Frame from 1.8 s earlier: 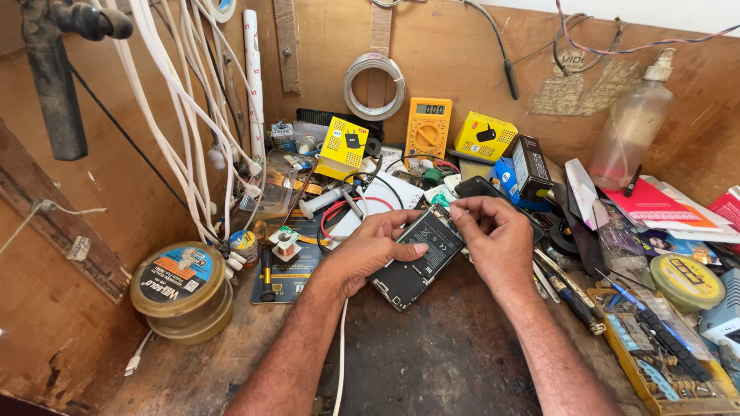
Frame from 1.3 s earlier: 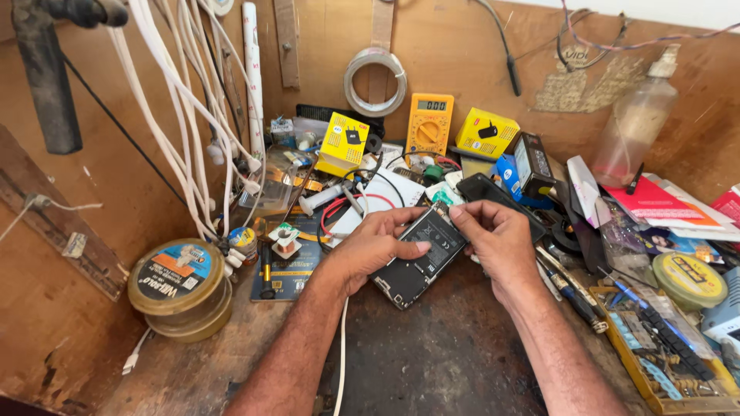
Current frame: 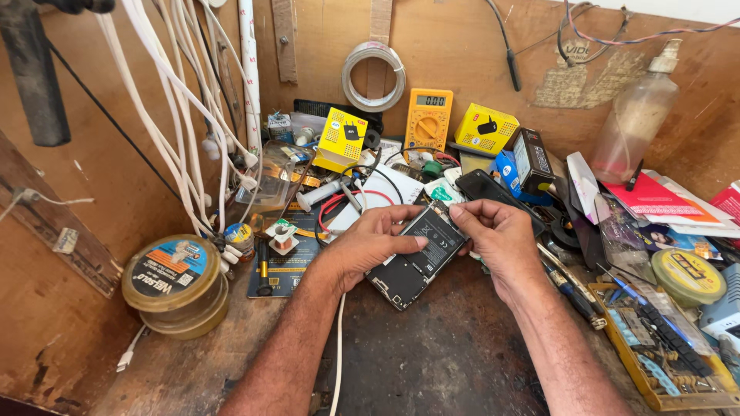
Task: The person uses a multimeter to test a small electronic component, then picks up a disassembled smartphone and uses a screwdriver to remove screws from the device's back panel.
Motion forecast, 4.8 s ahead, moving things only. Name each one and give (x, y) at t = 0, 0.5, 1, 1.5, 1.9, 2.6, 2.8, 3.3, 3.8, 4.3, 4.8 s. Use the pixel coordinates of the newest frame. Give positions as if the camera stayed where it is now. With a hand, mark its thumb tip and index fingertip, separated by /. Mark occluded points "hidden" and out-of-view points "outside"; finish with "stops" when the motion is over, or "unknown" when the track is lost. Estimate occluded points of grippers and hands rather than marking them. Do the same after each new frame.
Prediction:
disassembled black smartphone: (416, 257) (415, 263) (411, 268) (410, 266) (408, 267) (410, 266) (410, 269) (409, 268) (410, 270) (407, 222) (449, 244)
left hand: (424, 247)/(434, 217) (422, 243)/(430, 220) (422, 220)/(425, 225) (416, 219)/(421, 223) (412, 221)/(418, 222) (412, 219)/(417, 215) (415, 218)/(420, 220) (413, 218)/(418, 218) (420, 221)/(423, 218) (380, 187)/(374, 182) (426, 239)/(433, 235)
right hand: (455, 210)/(450, 213) (451, 214)/(449, 218) (442, 217)/(439, 219) (449, 211)/(448, 201) (430, 226)/(425, 216) (466, 209)/(465, 203) (450, 216)/(448, 217) (444, 215)/(441, 217) (442, 216)/(438, 225) (442, 212)/(430, 214) (476, 199)/(484, 186)

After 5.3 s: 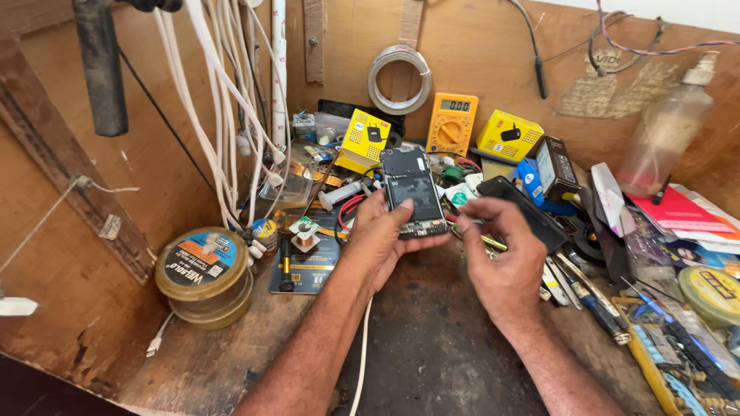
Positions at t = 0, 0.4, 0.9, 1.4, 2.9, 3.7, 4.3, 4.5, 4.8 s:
disassembled black smartphone: (413, 192) (405, 195) (403, 195) (400, 183) (417, 192) stops
left hand: (411, 202)/(417, 185) (405, 202)/(409, 189) (402, 202)/(406, 189) (404, 202)/(404, 180) (436, 231)/(426, 200) (440, 231)/(427, 202) (438, 230)/(425, 201) (431, 219)/(426, 200) (425, 216)/(421, 198)
right hand: (465, 220)/(473, 205) (437, 240)/(437, 216) (432, 242)/(428, 224) (460, 222)/(461, 213) (451, 228)/(450, 215) stops

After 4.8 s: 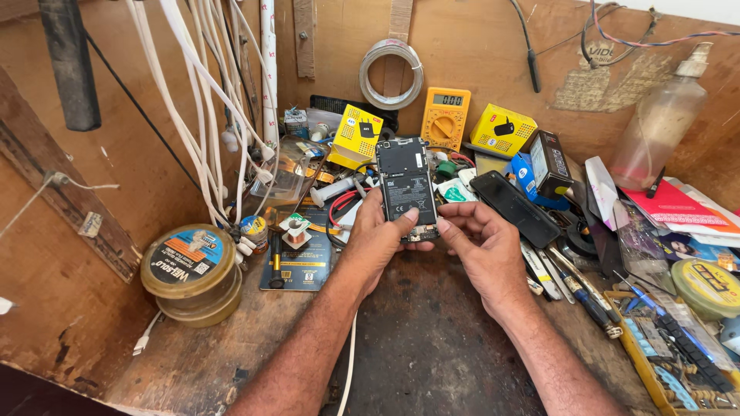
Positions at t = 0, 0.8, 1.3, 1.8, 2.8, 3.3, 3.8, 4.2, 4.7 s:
disassembled black smartphone: (407, 190) (399, 192) (393, 190) (388, 193) (389, 192) (399, 191) stops
left hand: (416, 212)/(412, 193) (409, 205)/(411, 191) (400, 205)/(401, 191) (398, 204)/(396, 192) (399, 206)/(398, 191) (420, 224)/(406, 191) stops
right hand: (441, 224)/(439, 213) (442, 224)/(446, 209) (426, 238)/(423, 218) (423, 240)/(423, 216) (451, 219)/(458, 202) (435, 236)/(437, 211) stops

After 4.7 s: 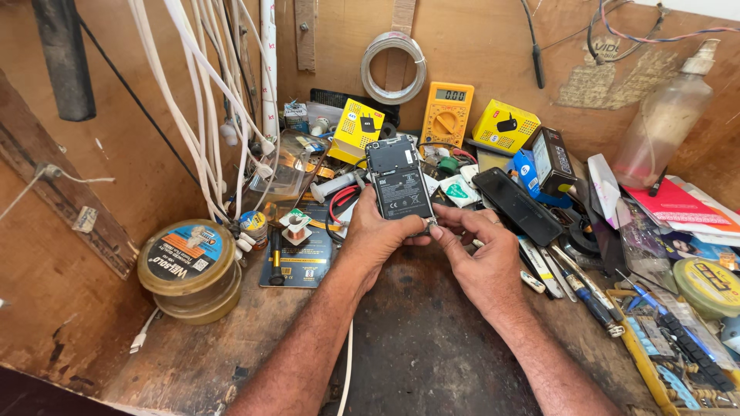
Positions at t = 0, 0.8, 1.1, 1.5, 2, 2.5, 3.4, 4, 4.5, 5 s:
disassembled black smartphone: (400, 186) (400, 186) (400, 185) (401, 184) (400, 185) (400, 186) (400, 184) (411, 186) (403, 186) (406, 202)
left hand: (422, 220)/(407, 189) (421, 220)/(408, 187) (424, 219)/(407, 187) (424, 219)/(407, 188) (421, 220)/(407, 188) (420, 220)/(407, 187) (419, 208)/(407, 187) (418, 209)/(415, 187) (408, 192)/(409, 185) (413, 200)/(417, 183)
right hand: (434, 232)/(435, 207) (434, 234)/(437, 208) (434, 232)/(437, 207) (435, 233)/(436, 207) (434, 234)/(437, 208) (435, 232)/(436, 207) (435, 230)/(436, 206) (436, 226)/(435, 215) (467, 208)/(468, 199) (521, 200)/(520, 206)

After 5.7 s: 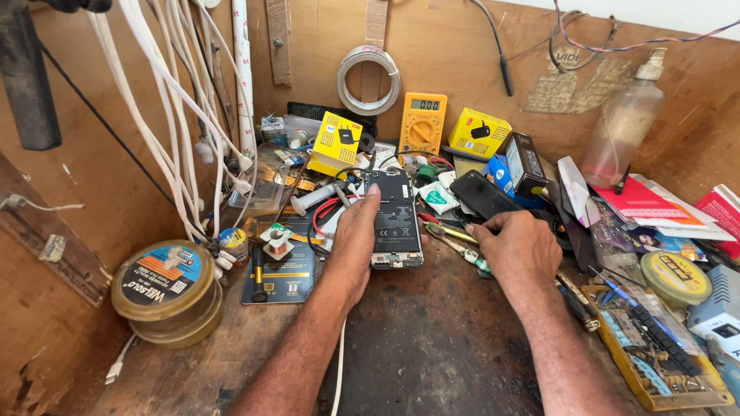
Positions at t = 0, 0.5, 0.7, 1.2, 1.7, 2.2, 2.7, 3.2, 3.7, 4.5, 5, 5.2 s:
disassembled black smartphone: (392, 218) (392, 219) (392, 219) (392, 220) (388, 209) (382, 210) (376, 204) stops
small black phone speaker cover: hidden hidden hidden hidden (472, 210) (451, 218) (433, 235) (427, 227) (420, 229) (408, 238) (404, 233) (411, 231)
left hand: (373, 188)/(405, 202) (373, 188)/(403, 203) (374, 189)/(403, 203) (377, 190)/(402, 202) (383, 210)/(387, 198) (379, 204)/(380, 195) (373, 197)/(375, 192) (375, 197)/(375, 192) (373, 197)/(373, 194) (371, 197)/(373, 193) stops
right hand: (468, 231)/(484, 234) (469, 234)/(484, 235) (468, 236)/(480, 235) (467, 238)/(480, 238) (485, 211)/(493, 214) (450, 224)/(454, 195) (439, 228)/(441, 216) (429, 226)/(432, 221) (421, 231)/(425, 226) (412, 233)/(421, 224) (423, 222)/(421, 226) (409, 232)/(409, 243)

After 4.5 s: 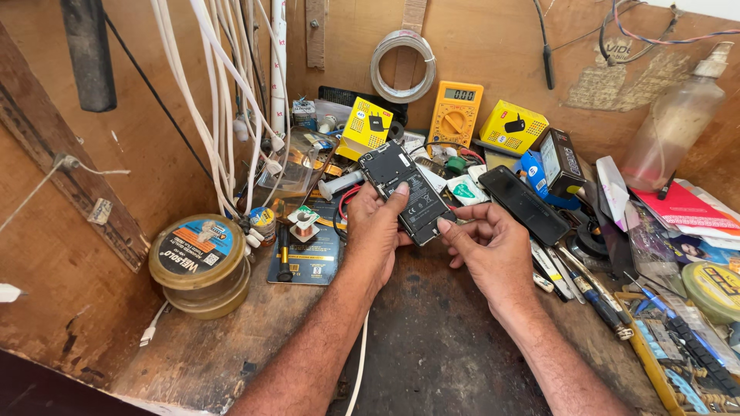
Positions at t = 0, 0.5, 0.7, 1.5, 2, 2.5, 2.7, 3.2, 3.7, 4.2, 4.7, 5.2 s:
disassembled black smartphone: (407, 193) (404, 191) (409, 189) (442, 263) (434, 264) (431, 266) stops
small black phone speaker cover: (438, 229) (434, 224) (442, 222) (461, 214) (449, 215) stops
left hand: (404, 185)/(405, 181) (400, 183)/(400, 178) (403, 183)/(402, 176) (445, 220)/(449, 221) (434, 205)/(445, 215) (433, 202)/(434, 218) (433, 203)/(434, 219) (433, 206)/(433, 218) (435, 206)/(432, 215) (429, 202)/(428, 216) stops
right hand: (443, 224)/(453, 216) (456, 213)/(452, 218) (441, 223)/(438, 234) (478, 215)/(475, 220) (468, 219)/(463, 225) (467, 218)/(461, 228) (465, 219)/(462, 233) (462, 223)/(463, 232) (468, 223)/(462, 229) (471, 215)/(460, 225) stops

